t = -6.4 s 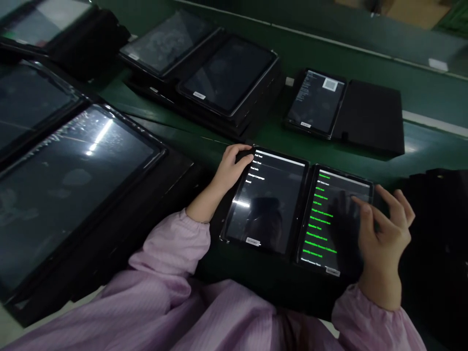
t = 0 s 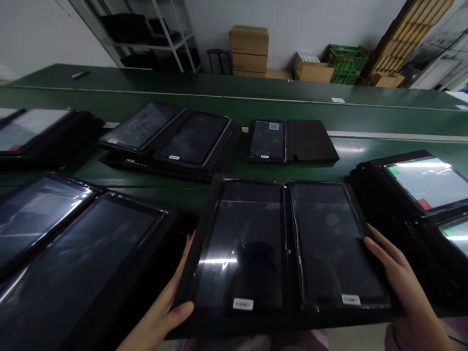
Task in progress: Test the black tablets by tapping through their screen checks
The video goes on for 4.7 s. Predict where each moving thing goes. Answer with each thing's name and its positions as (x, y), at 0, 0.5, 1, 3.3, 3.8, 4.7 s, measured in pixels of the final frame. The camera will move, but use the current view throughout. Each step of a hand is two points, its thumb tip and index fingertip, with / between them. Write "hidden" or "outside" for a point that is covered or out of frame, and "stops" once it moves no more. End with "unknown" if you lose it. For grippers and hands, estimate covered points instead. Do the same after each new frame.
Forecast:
black tray holding two tablets: (290, 246) (281, 224) (282, 214) stops
left hand: (195, 285)/(191, 238) (270, 202)/(261, 179) (275, 187)/(270, 171) (219, 223)/(216, 212) (236, 240)/(212, 210) (228, 225)/(209, 203)
right hand: (361, 234)/(357, 225) (325, 203)/(330, 191) (323, 199)/(329, 188) (347, 216)/(349, 205) (336, 254)/(327, 255) (333, 252)/(323, 247)

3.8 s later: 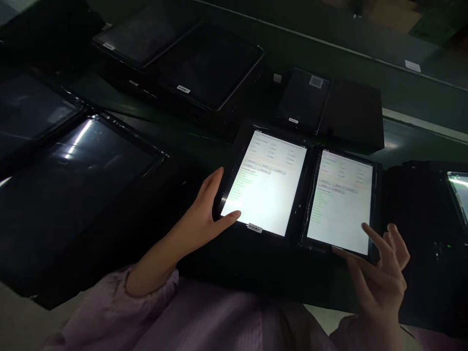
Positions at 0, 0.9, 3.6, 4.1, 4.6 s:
left hand: (241, 207)/(219, 168) (235, 189)/(217, 158) (230, 212)/(224, 169) (228, 205)/(224, 166) (232, 209)/(222, 167)

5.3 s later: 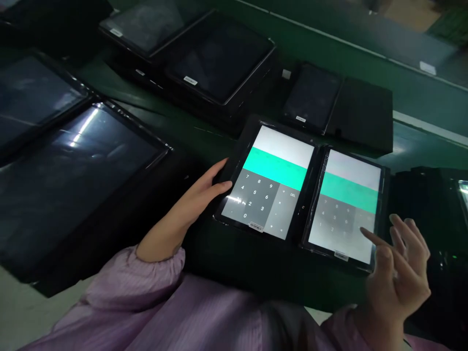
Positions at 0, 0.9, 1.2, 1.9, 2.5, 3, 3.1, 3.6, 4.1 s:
left hand: (235, 178)/(233, 158) (220, 151)/(232, 155) (219, 152)/(230, 155) (220, 155)/(232, 157) (218, 158)/(232, 160) (218, 158)/(232, 159) (218, 159)/(231, 159) (221, 170)/(233, 167) (220, 176)/(228, 167)

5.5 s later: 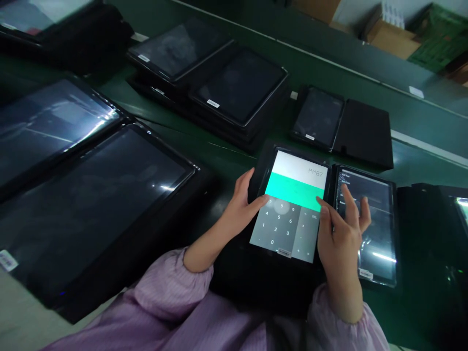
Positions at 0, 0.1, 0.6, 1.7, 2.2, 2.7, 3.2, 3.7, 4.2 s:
left hand: (266, 194)/(254, 169) (265, 194)/(254, 169) (264, 195)/(253, 171) (276, 164)/(265, 149) (268, 172)/(261, 159) (260, 177)/(256, 165) (258, 180)/(256, 166) (265, 185)/(258, 166) (276, 173)/(259, 150)
right hand: (322, 210)/(313, 200) (319, 209)/(310, 199) (314, 207)/(305, 197) (405, 228)/(389, 218) (399, 228)/(383, 217) (395, 235)/(382, 226) (345, 251)/(336, 238) (383, 258)/(389, 248) (379, 217)/(368, 205)

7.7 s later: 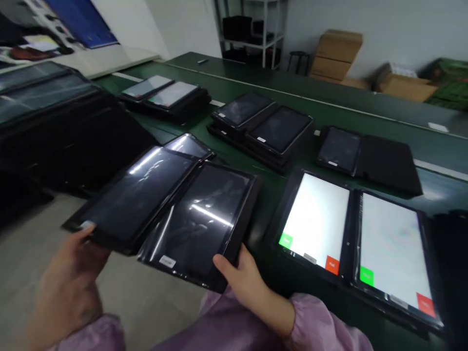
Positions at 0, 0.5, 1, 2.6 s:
black tray holding two tablets: (168, 207) (214, 206) (330, 233) (331, 239)
right hand: (211, 258)/(213, 244) (292, 311)/(277, 266) (459, 316)/(449, 285) (447, 272)/(420, 250)

